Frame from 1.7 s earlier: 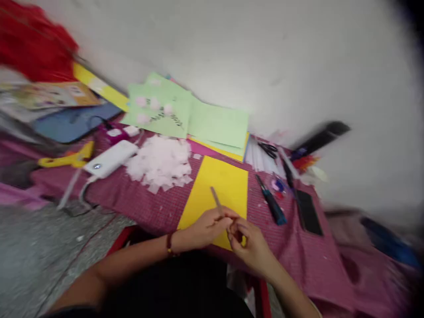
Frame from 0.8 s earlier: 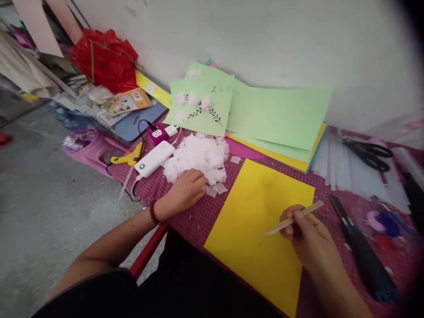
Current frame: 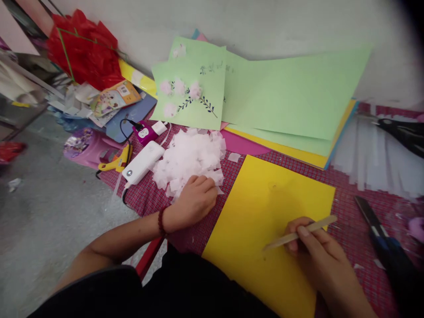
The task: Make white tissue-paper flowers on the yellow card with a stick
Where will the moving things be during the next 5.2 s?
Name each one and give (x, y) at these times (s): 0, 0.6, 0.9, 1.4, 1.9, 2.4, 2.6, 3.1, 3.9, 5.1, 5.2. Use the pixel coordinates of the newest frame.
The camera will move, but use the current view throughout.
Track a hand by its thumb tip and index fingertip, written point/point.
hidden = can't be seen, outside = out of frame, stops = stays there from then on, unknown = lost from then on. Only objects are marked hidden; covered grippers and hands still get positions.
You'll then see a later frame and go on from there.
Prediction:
wooden stick tool: (300, 233) (310, 233) (312, 230) (391, 194) (352, 171) (344, 172) (336, 173) (326, 172) (313, 169) (324, 171) (327, 173)
white tissue square: (219, 191) (248, 157) (264, 138) (287, 159) (280, 171) (280, 181) (281, 180) (279, 180) (276, 181) (272, 180) (272, 180)
left hand: (215, 196)/(211, 198) (286, 151)/(276, 156) (264, 137)/(255, 140) (280, 159)/(273, 165) (276, 170)/(275, 173) (276, 182)/(271, 181) (276, 181)/(272, 181) (276, 180)/(275, 178) (275, 176)/(268, 178) (230, 159)/(227, 161) (232, 155)/(229, 159)
right hand: (295, 227)/(289, 232) (309, 223)/(300, 228) (311, 221)/(302, 225) (382, 188)/(366, 184) (350, 167)/(336, 168) (335, 166)/(322, 171) (329, 168)/(317, 173) (318, 168)/(310, 172) (309, 164)/(303, 169) (322, 166)/(317, 170) (322, 166)/(318, 170)

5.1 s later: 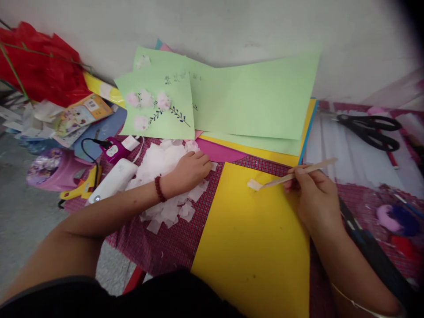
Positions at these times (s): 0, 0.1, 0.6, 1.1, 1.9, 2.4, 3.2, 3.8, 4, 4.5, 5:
wooden stick tool: (297, 174) (300, 176) (323, 176) (278, 181) (255, 174) (268, 172) (333, 191) (312, 184) (309, 183) (320, 187) (303, 183)
white tissue square: (213, 166) (216, 164) (272, 194) (248, 161) (248, 175) (251, 182) (270, 191) (262, 190) (264, 191) (264, 194) (269, 185)
left hand: (207, 170)/(206, 171) (209, 166)/(207, 170) (268, 188)/(258, 194) (244, 161)/(235, 168) (244, 177)/(242, 180) (249, 186)/(239, 189) (269, 192)/(259, 193) (264, 186)/(252, 191) (263, 184)/(251, 189) (269, 195)/(261, 199) (270, 177)/(260, 184)
right hand: (294, 169)/(291, 173) (295, 169)/(291, 173) (321, 168)/(310, 173) (267, 189)/(268, 191) (254, 184)/(256, 185) (249, 185)/(253, 183) (338, 171)/(316, 178) (311, 177)/(296, 180) (310, 176)/(295, 180) (332, 178)/(313, 184) (275, 189)/(279, 194)

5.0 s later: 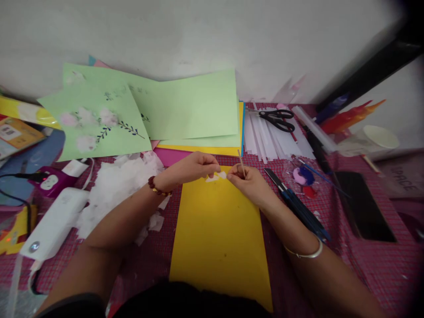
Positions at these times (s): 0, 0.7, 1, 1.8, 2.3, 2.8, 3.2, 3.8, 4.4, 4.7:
wooden stick tool: (242, 167) (248, 178) (247, 180) (259, 165) (249, 168) (248, 168) (246, 169) (244, 169) stops
left hand: (219, 168)/(215, 176) (222, 172)/(237, 154) (222, 173)/(242, 155) (219, 177)/(236, 166) (216, 179)/(234, 174) (213, 178)/(235, 161) (213, 182)/(235, 164) (219, 182)/(235, 156) (215, 181)/(236, 161) (213, 177)/(230, 156)
right hand: (226, 177)/(230, 180) (230, 172)/(239, 176) (228, 173)/(237, 178) (256, 154)/(243, 168) (237, 159)/(235, 177) (240, 158)/(236, 175) (236, 159)/(232, 177) (234, 159)/(231, 176) (232, 160)/(230, 178) (230, 161)/(229, 179)

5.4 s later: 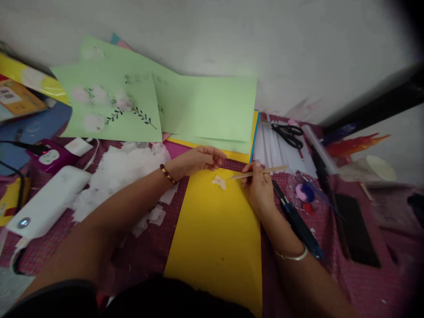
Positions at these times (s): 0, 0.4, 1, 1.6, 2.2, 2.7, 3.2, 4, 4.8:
wooden stick tool: (258, 173) (260, 173) (264, 175) (255, 170) (123, 222) (102, 193) (142, 197) hidden (263, 196)
white tissue square: hidden hidden hidden hidden hidden hidden (20, 275) (52, 259) (211, 175)
left hand: (217, 163)/(226, 158) (213, 158)/(219, 153) (195, 181)/(198, 181) (195, 140)/(193, 144) unknown
right hand: (256, 160)/(243, 172) (259, 161)/(246, 170) (262, 164)/(249, 171) (252, 160)/(247, 165) (67, 249)/(91, 204) (80, 206)/(74, 187) (137, 207)/(122, 197) unknown

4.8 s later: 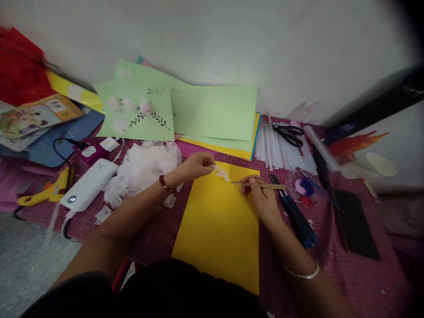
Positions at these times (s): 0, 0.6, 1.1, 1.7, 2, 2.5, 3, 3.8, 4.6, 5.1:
wooden stick tool: (259, 185) (256, 178) (238, 185) (235, 179) (242, 173) (272, 180) (283, 185) (258, 179) (254, 175) (248, 167)
white tissue square: (215, 169) (211, 168) (213, 168) (215, 170) (214, 168) (223, 168) (235, 180) (229, 178) (222, 173) (221, 173)
left hand: (212, 170)/(212, 169) (209, 169)/(210, 170) (209, 169)/(210, 169) (210, 169)/(212, 170) (210, 169)/(213, 164) (220, 167)/(220, 168) (230, 175)/(230, 178) (226, 171)/(228, 174) (206, 209)/(210, 201) (204, 210)/(211, 200)
right hand: (250, 177)/(243, 184) (246, 172)/(240, 173) (231, 181)/(229, 181) (226, 173)/(225, 175) (238, 170)/(232, 170) (265, 176)/(255, 176) (272, 178)/(263, 181) (248, 175)/(242, 180) (243, 172)/(240, 175) (237, 165)/(237, 168)

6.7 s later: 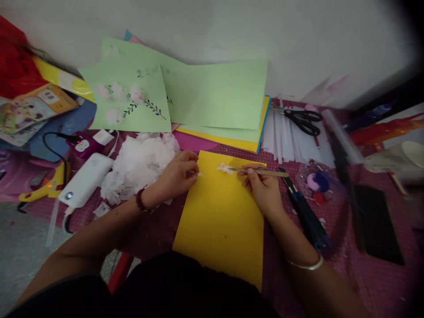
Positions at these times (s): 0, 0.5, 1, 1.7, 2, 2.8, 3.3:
wooden stick tool: (260, 172) (267, 172) (258, 171) (268, 168) (270, 170) (272, 177) (281, 177)
white tissue square: (199, 175) (199, 173) (200, 174) (221, 178) (214, 170) (231, 171) (230, 172)
left hand: (195, 173)/(198, 176) (196, 174)/(201, 167) (196, 174)/(198, 174) (219, 177)/(222, 170) (210, 172)/(213, 166) (227, 168)/(233, 166) (226, 168)/(231, 165)
right hand: (247, 169)/(242, 169) (257, 169)/(252, 173) (246, 168)/(242, 169) (257, 163)/(253, 166) (260, 165)/(255, 168) (260, 172)/(254, 176) (268, 169)/(262, 172)

